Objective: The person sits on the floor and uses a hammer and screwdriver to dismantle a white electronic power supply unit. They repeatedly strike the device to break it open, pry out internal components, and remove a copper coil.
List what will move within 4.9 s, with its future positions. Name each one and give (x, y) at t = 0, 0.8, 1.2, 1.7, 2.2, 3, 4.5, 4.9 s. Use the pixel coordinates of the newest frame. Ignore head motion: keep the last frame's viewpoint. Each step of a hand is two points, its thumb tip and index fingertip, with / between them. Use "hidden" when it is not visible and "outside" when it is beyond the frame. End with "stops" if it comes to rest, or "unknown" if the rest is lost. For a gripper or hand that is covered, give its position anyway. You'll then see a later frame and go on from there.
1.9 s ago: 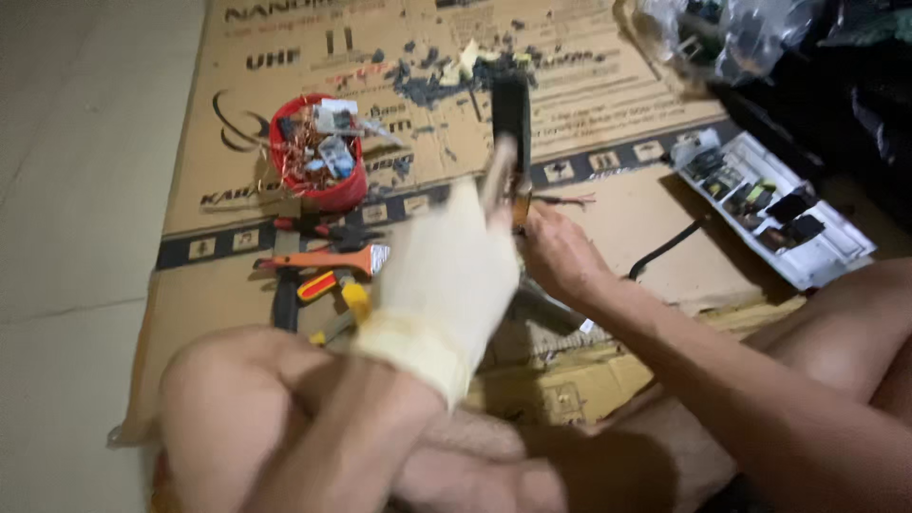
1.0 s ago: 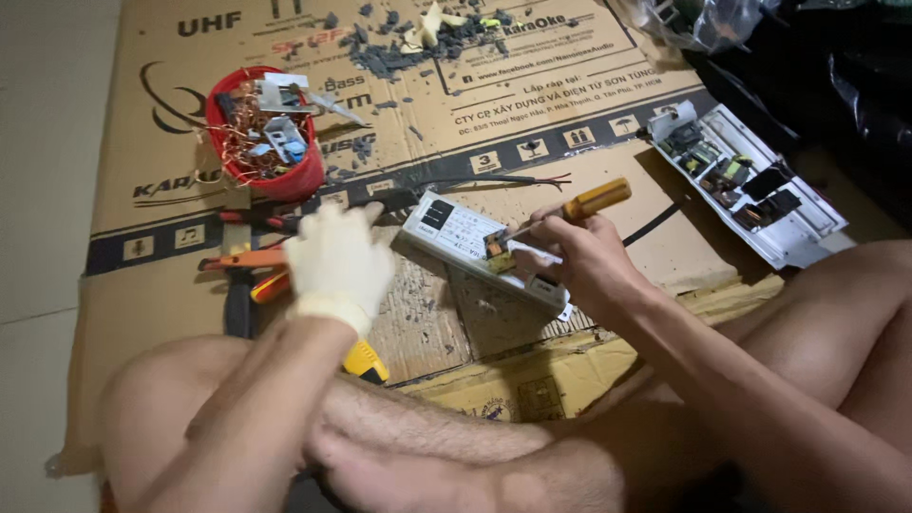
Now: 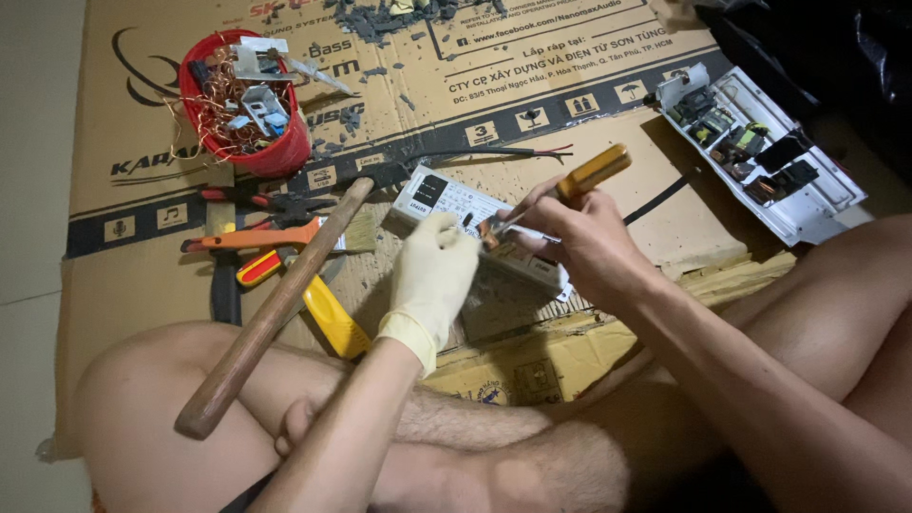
wooden-handled hammer: (289, 291) (291, 290) (373, 175) (504, 132) (512, 162) (262, 286) stops
amber-handled screwdriver: (573, 185) (531, 176) (532, 170) (527, 169) (533, 177) hidden (439, 233) (439, 233)
small yellow-taped transformer coil: (489, 234) (516, 232) (516, 232) hidden hidden hidden (553, 245) (519, 239)
left hand: (466, 241)/(455, 218) (427, 233)/(403, 203) (377, 218)/(379, 239) (479, 208)/(441, 222) (493, 226)/(455, 239) (498, 164)/(503, 241) (448, 239)/(448, 238) (532, 257)/(513, 222)
right hand: (515, 214)/(515, 203) (520, 207)/(522, 206) (512, 205)/(525, 203) (511, 202)/(527, 206) (513, 199)/(517, 202) (508, 249)/(504, 239) (580, 203)/(546, 208) (524, 236)/(528, 209)

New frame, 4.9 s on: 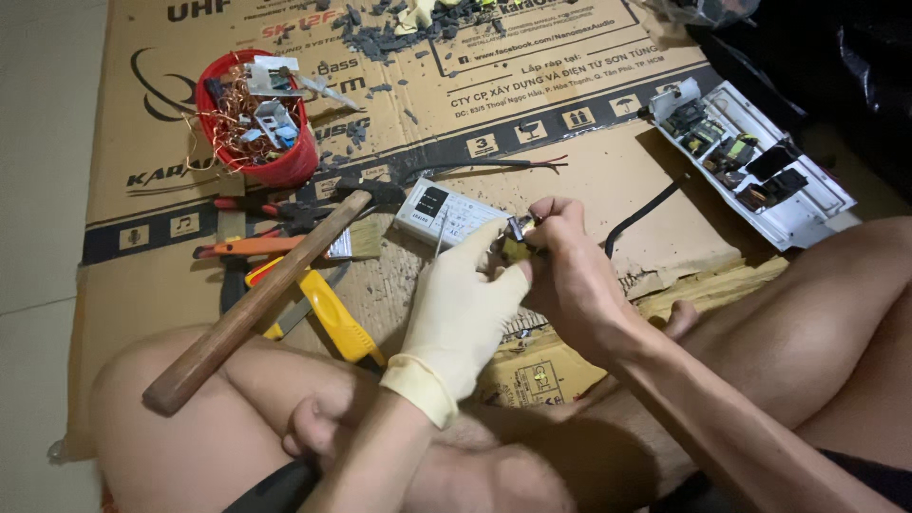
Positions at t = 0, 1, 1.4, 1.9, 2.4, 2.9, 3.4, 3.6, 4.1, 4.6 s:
wooden-handled hammer: (272, 285) (272, 285) (272, 285) (272, 285) (272, 285) (327, 292) (344, 328) stops
amber-handled screwdriver: (440, 235) (440, 235) (440, 235) (440, 235) (440, 235) (440, 235) (550, 159) (559, 156) (532, 167) (531, 170)
small yellow-taped transformer coil: (517, 241) (460, 265) (451, 253) (471, 245) (506, 229) stops
left hand: (529, 258)/(512, 226) (481, 270)/(469, 246) (467, 264)/(450, 238) (481, 251)/(460, 245) (424, 241)/(418, 237) (364, 275)/(354, 291) (378, 282)/(376, 292) stops
right hand: (522, 237)/(526, 213) (535, 202)/(531, 221) (523, 208)/(527, 208) (462, 247)/(466, 263) (513, 236)/(520, 223) (459, 291)/(451, 297) (540, 160)/(535, 155) (536, 189)/(545, 157) (520, 205)/(514, 185) (514, 211)/(523, 193)

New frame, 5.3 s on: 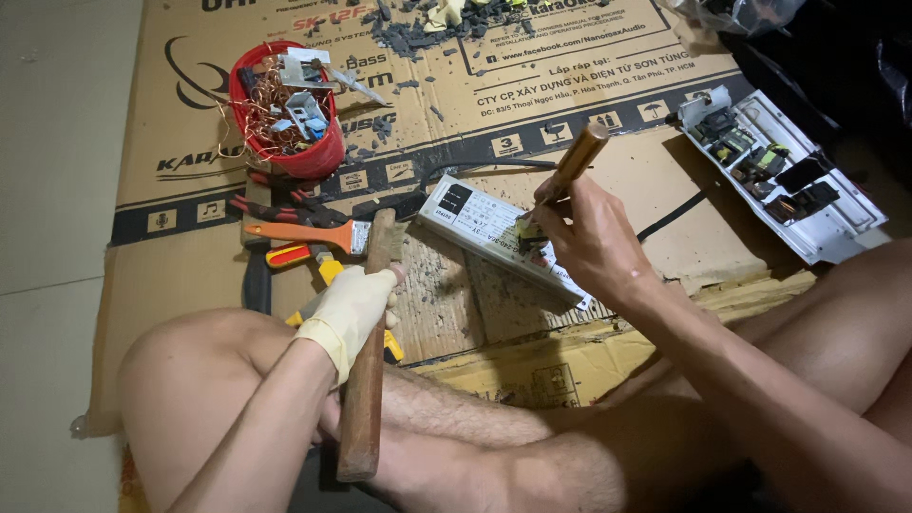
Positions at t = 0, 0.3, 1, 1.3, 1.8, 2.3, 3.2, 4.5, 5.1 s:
wooden-handled hammer: (370, 321) (370, 321) (366, 256) (487, 164) (484, 170) (563, 187) (576, 97) (358, 228) (323, 242)
amber-handled screwdriver: (566, 172) (566, 173) (561, 179) (559, 178) (554, 179) (553, 173) (549, 162) (645, 157) (545, 200)
left hand: (397, 277)/(392, 284) (399, 277)/(391, 285) (407, 252)/(384, 242) (487, 216)/(461, 243) (463, 256)/(452, 209) (540, 249)/(495, 260) (555, 208)/(537, 186) (390, 224)/(367, 222) (517, 247)/(503, 223)
right hand: (543, 213)/(538, 203) (545, 215)/(543, 202) (535, 221)/(541, 213) (535, 220)/(540, 214) (536, 224)/(538, 217) (532, 204)/(535, 218) (543, 213)/(535, 220) (605, 187)/(589, 196) (527, 242)/(548, 240)

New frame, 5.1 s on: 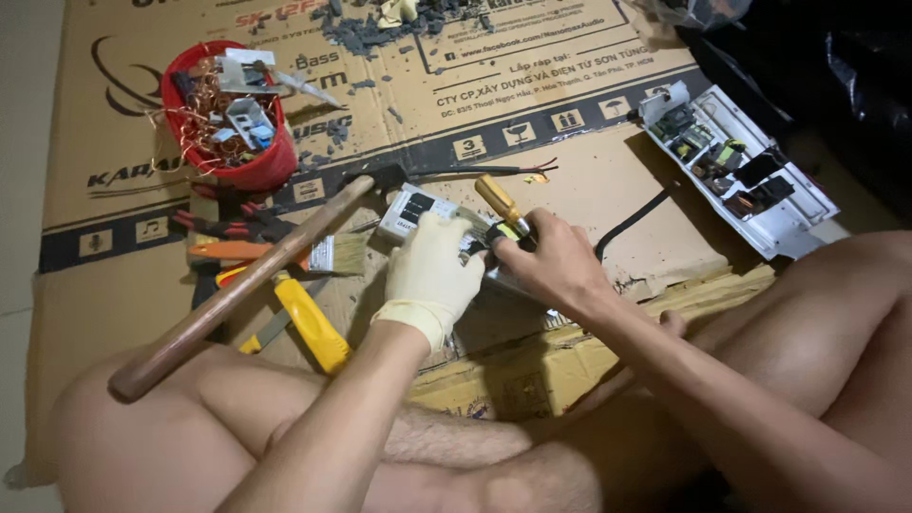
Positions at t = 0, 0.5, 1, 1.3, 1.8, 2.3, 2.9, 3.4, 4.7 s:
amber-handled screwdriver: (507, 209) (518, 211) (520, 198) (529, 190) (556, 194) (520, 219) (531, 220) (534, 212) (568, 165)
small yellow-taped transformer coil: (492, 239) (511, 250) (526, 231) (548, 216) (575, 213) (508, 242) (502, 249) (500, 240) (489, 243)
broken black core piece with yellow tape: hidden hidden (496, 244) (488, 232) (470, 282) (413, 70) stops
left hand: (483, 255)/(468, 230) (511, 242)/(503, 245) (504, 224)/(506, 229) (489, 214)/(500, 221) (476, 271)/(474, 274) (548, 269)/(516, 217) (532, 271)/(516, 250) (507, 240)/(490, 221) (488, 262)/(481, 237)
right hand: (492, 252)/(515, 246) (515, 237)/(510, 254) (542, 219)/(527, 249) (564, 220)/(550, 242) (599, 221)/(574, 230) (520, 234)/(493, 255) (522, 245)/(515, 260) (523, 244)/(513, 242) (541, 184)/(529, 206)

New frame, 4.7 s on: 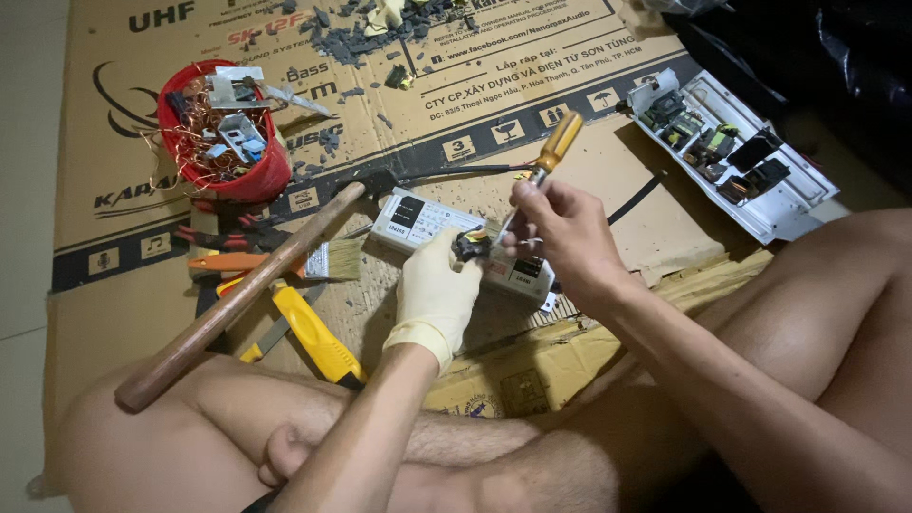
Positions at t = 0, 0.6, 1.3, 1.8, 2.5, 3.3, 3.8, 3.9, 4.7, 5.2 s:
wooden-handled hammer: (259, 278) (259, 278) (259, 278) (259, 278) (264, 273) (329, 187) (393, 199) (355, 136) (315, 193) (365, 256)
amber-handled screwdriver: (544, 164) (509, 175) (492, 171) (491, 172) (478, 179) (469, 180) (462, 186) (465, 192) (465, 198) (510, 190)
left hand: (475, 264)/(469, 239) (470, 262)/(470, 236) (466, 262)/(465, 238) (466, 261)/(468, 244) (351, 250)/(315, 223) (343, 280)/(339, 290) (409, 279)/(349, 305) (395, 236)/(327, 264) (343, 272)/(301, 305) (381, 270)/(361, 248)
right hand: (518, 185)/(510, 206) (488, 211)/(492, 214) (475, 218)/(479, 216) (475, 219)/(480, 211) (466, 231)/(479, 221) (463, 235)/(472, 219) (461, 217)/(472, 229) (464, 227)/(461, 217) (460, 234)/(476, 231) (476, 227)/(482, 232)

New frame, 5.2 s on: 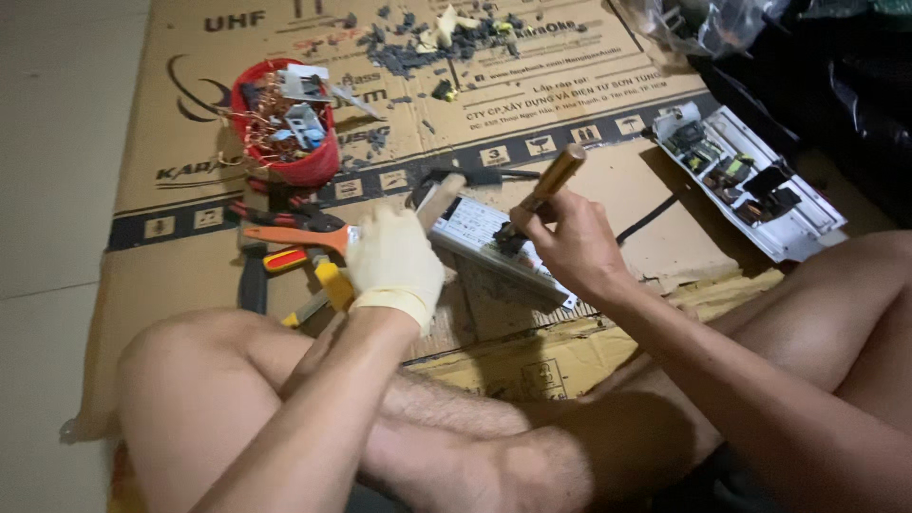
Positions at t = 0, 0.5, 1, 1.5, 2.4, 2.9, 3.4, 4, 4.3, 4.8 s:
amber-handled screwdriver: (549, 185) (599, 164) (560, 205) (560, 208) (542, 203) (562, 197) (581, 176) (582, 176) (579, 178) (589, 191)
small yellow-taped transformer coil: (510, 239) (510, 236) (522, 235) (514, 241) (511, 240) (516, 226) (526, 215) (526, 212) (527, 217) (537, 229)
left hand: (427, 245)/(409, 226) (504, 231)/(491, 240) (502, 217)/(510, 218) (496, 235)/(499, 241) (505, 242)/(490, 255) (517, 240)/(511, 261) (510, 245)/(519, 255) (525, 230)/(524, 250) (539, 221)/(533, 241) (523, 241)/(523, 248)
right hand: (516, 216)/(519, 222) (556, 190)/(545, 196) (521, 228)/(538, 247) (510, 234)/(543, 247) (492, 241)/(522, 248) (512, 218)/(548, 233) (544, 198)/(547, 219) (527, 191)/(543, 224) (529, 214)/(558, 236) (546, 209)/(546, 228)

